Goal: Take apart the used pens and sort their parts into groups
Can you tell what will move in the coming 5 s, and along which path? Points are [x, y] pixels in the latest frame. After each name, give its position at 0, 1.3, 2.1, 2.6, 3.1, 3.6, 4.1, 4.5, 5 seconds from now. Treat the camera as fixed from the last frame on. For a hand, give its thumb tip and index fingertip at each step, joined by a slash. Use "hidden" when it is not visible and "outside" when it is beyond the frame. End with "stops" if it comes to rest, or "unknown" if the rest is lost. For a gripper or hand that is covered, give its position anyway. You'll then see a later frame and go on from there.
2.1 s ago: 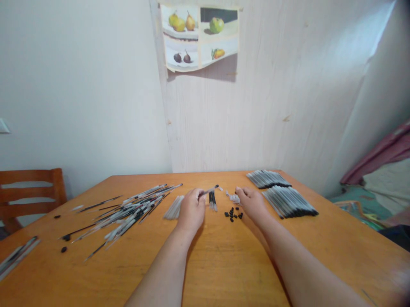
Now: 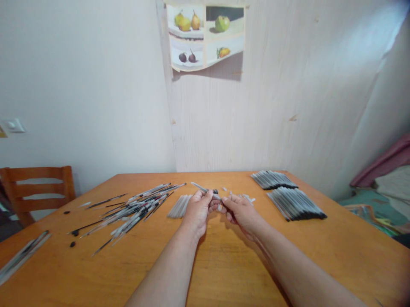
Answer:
clear pen barrel: [206, 190] [198, 194] [197, 194] [199, 194] [186, 189] [172, 185] [178, 189] [182, 197] [180, 202]
small black pen tip: [221, 199] [237, 196] [243, 202] hidden hidden hidden hidden hidden hidden
left hand: [213, 191]/[212, 194] [202, 191]/[202, 194] [202, 191]/[202, 195] [206, 194]/[206, 197] [196, 189]/[196, 192] [180, 186]/[182, 191] [181, 195]/[183, 194] [180, 204]/[180, 203] [180, 209]/[181, 206]
right hand: [222, 197]/[223, 207] [236, 195]/[238, 199] [245, 203]/[245, 205] [236, 202]/[237, 207] [227, 205]/[229, 211] [231, 205]/[232, 210] [221, 206]/[225, 212] [224, 204]/[226, 210] [226, 202]/[229, 210]

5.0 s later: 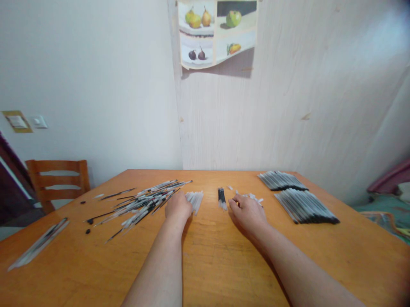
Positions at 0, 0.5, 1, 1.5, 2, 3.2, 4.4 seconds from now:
clear pen barrel: hidden hidden hidden hidden hidden [186, 177] [209, 185]
small translucent pen cap: hidden hidden hidden hidden hidden [183, 161] [197, 172]
left hand: [186, 205]/[187, 202] [189, 200]/[189, 200] [169, 190]/[170, 189] [152, 191]/[152, 189] [158, 191]/[160, 190] [187, 174]/[188, 175] [216, 190]/[214, 188]
right hand: [232, 201]/[234, 208] [219, 209]/[224, 218] [207, 227]/[214, 236] [204, 231]/[210, 242] [206, 231]/[211, 241] [210, 217]/[213, 227] [225, 199]/[220, 206]

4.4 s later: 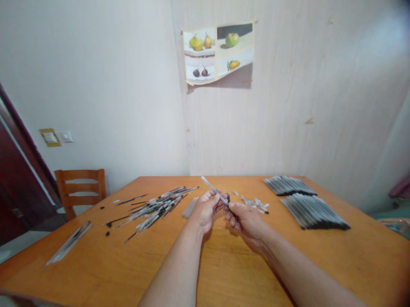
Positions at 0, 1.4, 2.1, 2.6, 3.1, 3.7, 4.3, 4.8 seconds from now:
clear pen barrel: [214, 190] [239, 208] [240, 207] [238, 209] [222, 200] [220, 198] stops
small translucent pen cap: [203, 178] [250, 197] [252, 196] [267, 191] [260, 204] hidden hidden hidden
left hand: [221, 195]/[220, 194] [240, 206]/[245, 213] [242, 206]/[245, 212] [240, 206]/[243, 213] [222, 200]/[225, 203] [220, 201]/[223, 199] [221, 197]/[222, 197] [222, 198]/[223, 197]
right hand: [230, 204]/[226, 211] [250, 189]/[248, 196] [252, 189]/[249, 194] [267, 187]/[265, 192] [261, 201]/[259, 204] [254, 197]/[252, 200] [228, 210]/[227, 220] [228, 207]/[230, 215]

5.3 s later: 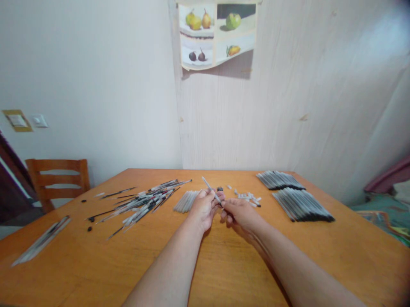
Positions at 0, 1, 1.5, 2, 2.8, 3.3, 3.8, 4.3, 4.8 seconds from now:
clear pen barrel: [211, 189] [211, 190] [209, 191] [204, 192] [208, 192] [195, 186] [183, 181] [184, 183] [185, 196]
thin black ink refill: hidden hidden hidden [216, 200] [219, 200] [215, 198] [229, 195] stops
small black pen tip: [222, 205] [223, 203] [225, 203] [240, 202] hidden hidden hidden hidden hidden
left hand: [215, 192]/[215, 191] [215, 192]/[215, 192] [214, 192]/[212, 193] [208, 190]/[208, 191] [213, 191]/[211, 193] [202, 186]/[201, 188] [189, 183]/[189, 183] [185, 187]/[184, 186] [181, 199]/[183, 199]
right hand: [222, 202]/[223, 210] [220, 201]/[226, 210] [222, 207]/[227, 209] [243, 205]/[244, 207] [226, 203]/[230, 212] [229, 205]/[231, 211] [237, 200]/[239, 207] [230, 202]/[233, 208] [232, 201]/[233, 207]

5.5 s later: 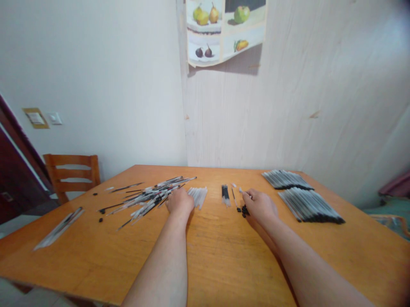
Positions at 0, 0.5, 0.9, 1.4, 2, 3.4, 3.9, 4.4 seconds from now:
clear pen barrel: hidden hidden hidden hidden hidden [221, 181] [214, 183] [193, 181]
small black pen tip: hidden hidden hidden hidden hidden [215, 166] [203, 170] [182, 172]
small translucent pen cap: hidden hidden hidden hidden hidden hidden [227, 198] [245, 184]
left hand: [186, 197]/[187, 197] [191, 193]/[190, 192] [179, 186]/[180, 186] [163, 184]/[166, 182] [167, 184]/[168, 184] [225, 185]/[226, 187] [220, 184]/[220, 187] [199, 179]/[199, 183]
right hand: [244, 193]/[245, 201] [237, 197]/[238, 204] [224, 208]/[226, 216] [219, 216]/[223, 227] [218, 219]/[223, 230] [228, 195]/[227, 208] [226, 196]/[228, 207] [247, 188]/[246, 195]

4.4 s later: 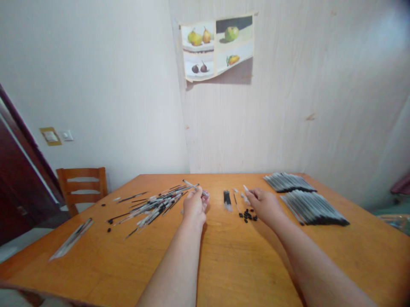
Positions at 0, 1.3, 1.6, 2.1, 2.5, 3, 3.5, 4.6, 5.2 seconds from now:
clear pen barrel: [195, 188] [223, 199] [224, 191] [220, 191] [218, 191] [218, 191] [218, 192] [212, 195] [214, 195]
small black pen tip: [184, 181] [234, 203] [235, 199] [234, 200] [233, 199] [232, 200] [233, 201] [251, 211] hidden
left hand: [201, 187]/[201, 190] [220, 201]/[223, 201] [223, 198]/[217, 188] [226, 192]/[227, 196] [225, 191]/[224, 195] [226, 191]/[225, 195] [226, 191]/[225, 196] [218, 194]/[217, 198] [221, 193]/[219, 197]
right hand: [248, 193]/[247, 200] [237, 195]/[236, 211] [235, 199]/[236, 209] [234, 196]/[233, 209] [236, 195]/[234, 207] [230, 201]/[234, 207] [234, 196]/[235, 207] [254, 214]/[255, 216] [235, 206]/[237, 211]

